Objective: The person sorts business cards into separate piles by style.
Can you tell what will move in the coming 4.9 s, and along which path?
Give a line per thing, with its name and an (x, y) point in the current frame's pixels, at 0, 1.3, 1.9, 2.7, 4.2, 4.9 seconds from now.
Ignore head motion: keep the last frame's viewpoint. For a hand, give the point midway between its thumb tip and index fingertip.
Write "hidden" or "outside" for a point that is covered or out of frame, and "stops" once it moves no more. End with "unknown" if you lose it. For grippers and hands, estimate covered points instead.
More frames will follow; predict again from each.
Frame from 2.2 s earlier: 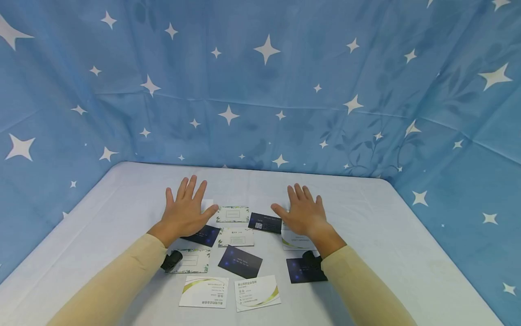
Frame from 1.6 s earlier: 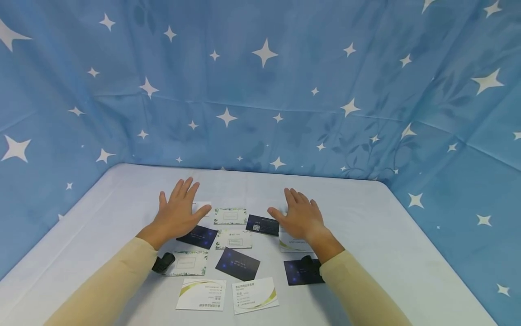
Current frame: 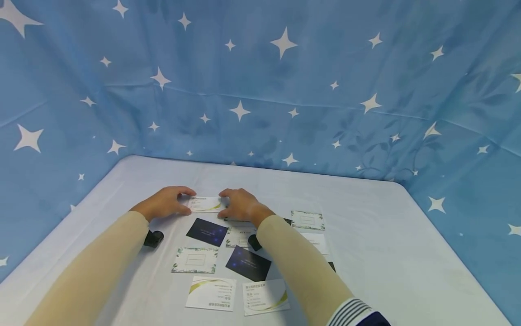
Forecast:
white business card with gold swoosh: (205, 205) (209, 190) stops
left hand: (197, 203) (201, 188) (204, 187) (201, 186) (210, 280) (209, 294)
right hand: (221, 204) (224, 191) (227, 190) (231, 188) (234, 279) (232, 294)

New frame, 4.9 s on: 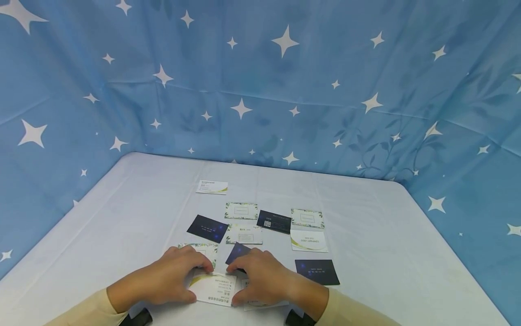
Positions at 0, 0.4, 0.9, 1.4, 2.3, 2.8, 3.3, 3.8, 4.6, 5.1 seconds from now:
white business card with gold swoosh: (212, 289) (214, 280) (219, 258) (219, 221) (214, 184) stops
left hand: (209, 289) (209, 281) (207, 258) (208, 219) (204, 180) (203, 180) (202, 183) (204, 186) (204, 184) (209, 179)
right hand: (232, 290) (231, 285) (237, 261) (238, 223) (230, 184) (227, 182) (226, 186) (226, 187) (227, 187) (228, 182)

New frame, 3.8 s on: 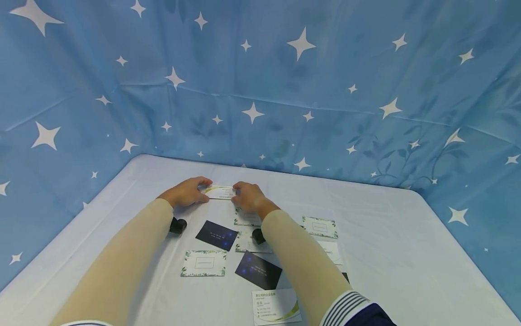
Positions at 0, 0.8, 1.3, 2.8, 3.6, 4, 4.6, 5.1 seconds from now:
white business card with gold swoosh: (324, 252) (324, 252) (324, 252) (324, 252) (324, 251) (324, 248) (306, 232) (272, 206)
left hand: (213, 190) (213, 189) (219, 184) (315, 249) (315, 251) (315, 247) (297, 229) (262, 199)
right hand: (236, 192) (237, 191) (238, 187) (336, 245) (336, 254) (337, 250) (325, 235) (291, 208)

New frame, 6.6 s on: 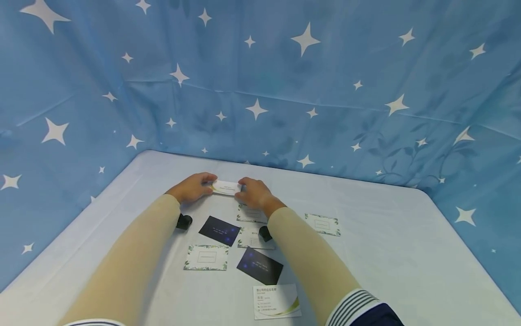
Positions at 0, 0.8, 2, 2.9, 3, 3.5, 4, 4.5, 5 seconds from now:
white business card with leafy border: (251, 214) (251, 214) (251, 214) (251, 214) (251, 214) (255, 215) (256, 216) (257, 210) (257, 196)
left hand: (218, 183) (216, 185) (221, 181) (249, 213) (249, 214) (247, 213) (247, 212) (249, 206) (249, 192)
right hand: (240, 187) (239, 188) (246, 183) (270, 216) (269, 218) (269, 214) (270, 214) (272, 207) (272, 195)

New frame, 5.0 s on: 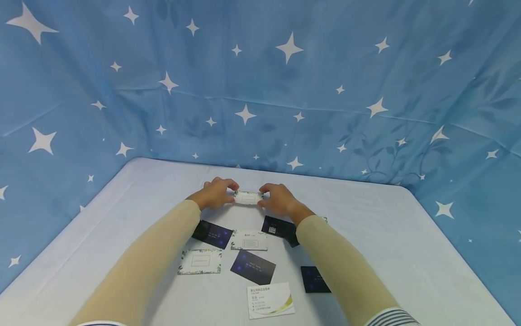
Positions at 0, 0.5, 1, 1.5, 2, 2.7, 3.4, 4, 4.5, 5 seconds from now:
white business card with leafy border: (249, 241) (249, 241) (249, 241) (249, 241) (249, 241) (250, 240) (248, 231) (250, 207) (249, 196) (248, 196)
left hand: (240, 195) (240, 194) (240, 195) (239, 196) (238, 219) (242, 240) (240, 229) (242, 206) (241, 194) (241, 195)
right hand: (262, 197) (262, 196) (262, 197) (264, 198) (266, 225) (263, 242) (264, 233) (266, 208) (263, 197) (262, 196)

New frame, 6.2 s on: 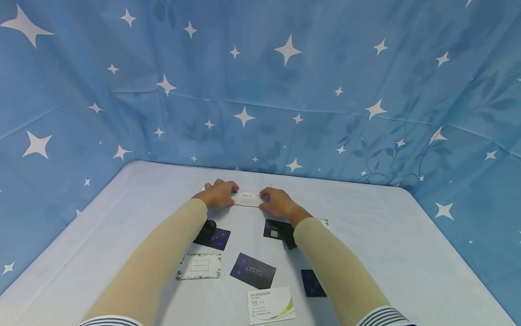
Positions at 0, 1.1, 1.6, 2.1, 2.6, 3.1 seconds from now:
left hand: (240, 198) (263, 201) (293, 216) (311, 224) stops
right hand: (263, 200) (296, 207) (324, 221) (328, 228) stops

